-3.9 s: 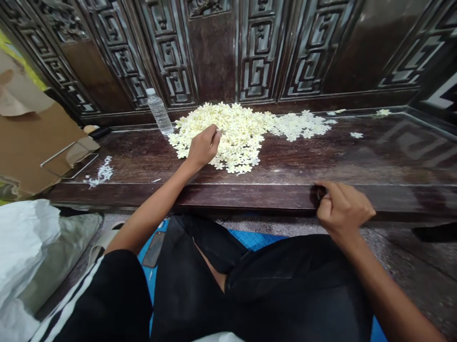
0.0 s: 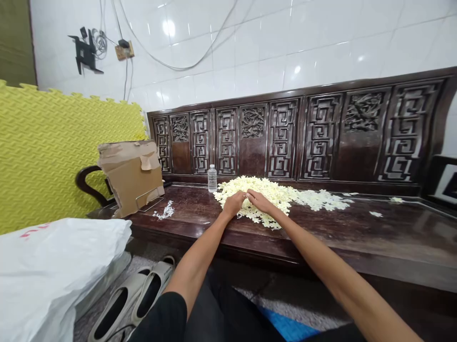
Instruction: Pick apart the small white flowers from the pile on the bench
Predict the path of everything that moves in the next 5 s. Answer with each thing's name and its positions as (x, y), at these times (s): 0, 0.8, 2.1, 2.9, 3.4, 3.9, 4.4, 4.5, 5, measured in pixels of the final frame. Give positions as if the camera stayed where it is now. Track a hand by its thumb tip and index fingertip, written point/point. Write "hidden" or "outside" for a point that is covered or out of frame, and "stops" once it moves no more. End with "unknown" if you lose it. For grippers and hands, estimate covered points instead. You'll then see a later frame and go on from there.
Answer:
small white flower: (246, 195) (255, 196) (261, 195) (253, 193) (255, 194) (257, 194) (257, 193) (257, 193) (265, 193)
left hand: (245, 198)/(246, 196) (256, 194)/(252, 198) (261, 196)/(258, 197) (261, 191)/(257, 197) (221, 201)/(236, 204) (243, 186)/(244, 195) (256, 191)/(255, 198) (257, 191)/(256, 198) (265, 191)/(262, 202)
right hand: (246, 193)/(250, 199) (256, 193)/(262, 199) (260, 190)/(261, 199) (256, 189)/(263, 198) unknown

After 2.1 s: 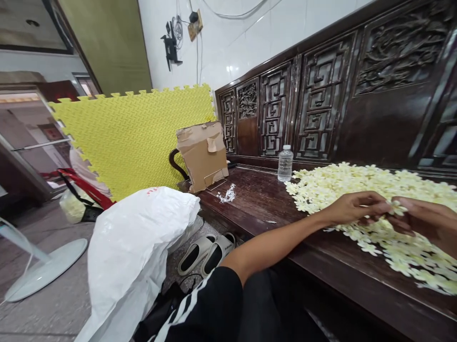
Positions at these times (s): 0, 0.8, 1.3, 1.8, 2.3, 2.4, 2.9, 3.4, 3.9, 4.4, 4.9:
small white flower: (395, 207) (371, 200) (376, 201) (380, 203) (380, 200) (383, 201) (408, 206) (423, 204) (419, 211) (422, 228) hidden
left hand: (395, 209)/(384, 208) (397, 200)/(380, 208) (296, 198)/(324, 209) (344, 182)/(346, 198) (382, 197)/(374, 208) (385, 198)/(378, 210) (415, 205)/(395, 221) (420, 193)/(414, 212) (428, 204)/(415, 222) (391, 184)/(384, 208) (384, 193)/(374, 208)
right hand: (394, 199)/(392, 215) (382, 195)/(400, 213) unknown

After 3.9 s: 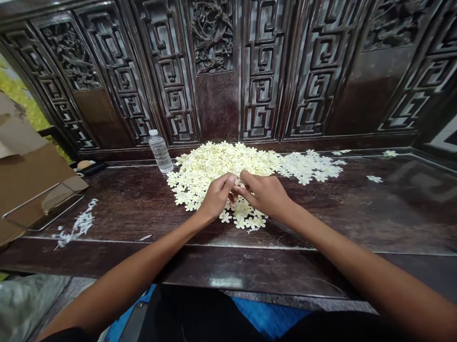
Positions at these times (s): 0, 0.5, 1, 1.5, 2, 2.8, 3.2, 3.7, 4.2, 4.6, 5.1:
small white flower: (238, 181) (236, 199) hidden hidden hidden hidden hidden hidden hidden hidden hidden
small white flower: hidden hidden hidden (229, 193) (236, 186) (235, 187) (239, 189) (239, 184) (239, 184) (242, 191) (247, 206)
left hand: (238, 176)/(237, 190) (220, 164)/(224, 183) (223, 170)/(222, 183) (234, 200)/(230, 194) (237, 184)/(235, 185) (238, 186)/(232, 190) (242, 189)/(234, 194) (242, 184)/(233, 188) (241, 184)/(233, 188) (242, 193)/(238, 193) (250, 210)/(244, 208)
right hand: (235, 186)/(240, 182) (237, 204)/(236, 194) (252, 168)/(257, 142) (249, 181)/(242, 184) (235, 187)/(241, 192) (233, 193)/(239, 191) (233, 197)/(242, 197) (235, 189)/(239, 193) (239, 191)/(236, 192) (243, 190)/(240, 190) (241, 224)/(252, 207)

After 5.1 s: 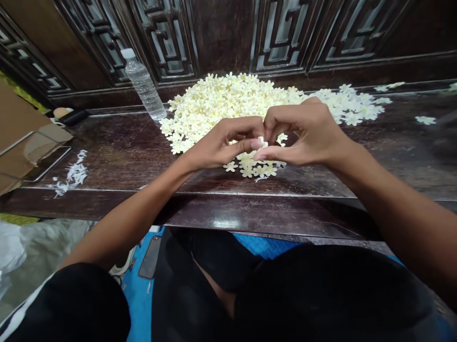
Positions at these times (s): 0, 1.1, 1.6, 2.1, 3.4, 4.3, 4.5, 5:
small white flower: (262, 144) (259, 145) (263, 149) (256, 122) (255, 127) (255, 127) (252, 130) (251, 125)
left hand: (268, 148)/(256, 150) (265, 153)/(248, 147) (263, 147)/(252, 150) (264, 124)/(254, 122) (264, 123)/(249, 124) (258, 127)/(252, 132) (259, 130)/(245, 139) (254, 130)/(244, 135)
right hand: (253, 167)/(269, 147) (260, 149)/(260, 148) (264, 150)/(261, 143) (266, 132)/(257, 120) (253, 124)/(239, 98) (258, 125)/(242, 100) (253, 131)/(238, 105) (248, 127)/(239, 106)

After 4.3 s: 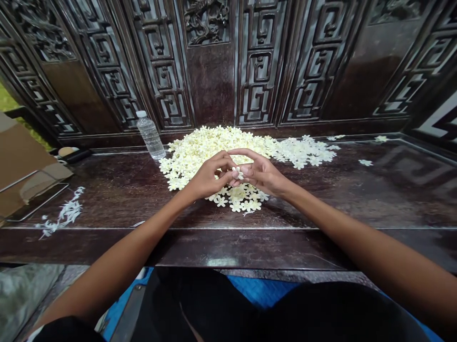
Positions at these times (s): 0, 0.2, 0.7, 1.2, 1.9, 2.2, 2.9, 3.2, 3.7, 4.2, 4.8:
small white flower: (239, 173) (237, 175) (236, 172) (236, 172) (236, 167) (237, 165) (231, 169) (231, 168) (243, 173) (233, 164) (233, 165)
left hand: (241, 173)/(237, 175) (242, 175)/(232, 180) (239, 174)/(232, 177) (236, 174)/(231, 178) (238, 166)/(235, 167) (235, 168)/(235, 166) (235, 171)/(230, 176) (237, 170)/(228, 176) (244, 175)/(239, 181) (229, 166)/(229, 165) (231, 164)/(231, 165)
right hand: (240, 173)/(228, 153) (237, 177)/(226, 156) (233, 175)/(226, 158) (235, 165)/(228, 159) (245, 152)/(239, 158) (237, 161)/(236, 162) (230, 170)/(230, 165) (232, 169)/(233, 169) (242, 157)/(243, 173) (231, 165)/(237, 165) (232, 165)/(241, 165)

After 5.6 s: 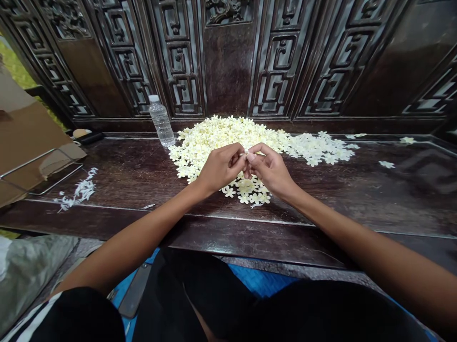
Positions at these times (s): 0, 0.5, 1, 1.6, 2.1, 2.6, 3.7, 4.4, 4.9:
small white flower: (246, 154) (250, 156) (259, 161) (246, 157) (246, 158) (247, 156) (244, 154) (238, 154) (243, 156)
left hand: (246, 157)/(243, 162) (252, 160)/(246, 168) (258, 165)/(252, 171) (247, 158)/(239, 163) (246, 160)/(239, 165) (252, 156)/(243, 165) (245, 156)/(246, 159) (244, 156)/(238, 163) (244, 158)/(246, 158)
right hand: (248, 156)/(249, 158) (250, 153)/(253, 166) (264, 144)/(265, 166) (250, 155)/(252, 158) (250, 160)/(252, 162) (253, 156)/(253, 163) (251, 156)/(249, 157) (247, 165)/(237, 159) (251, 157)/(247, 156)

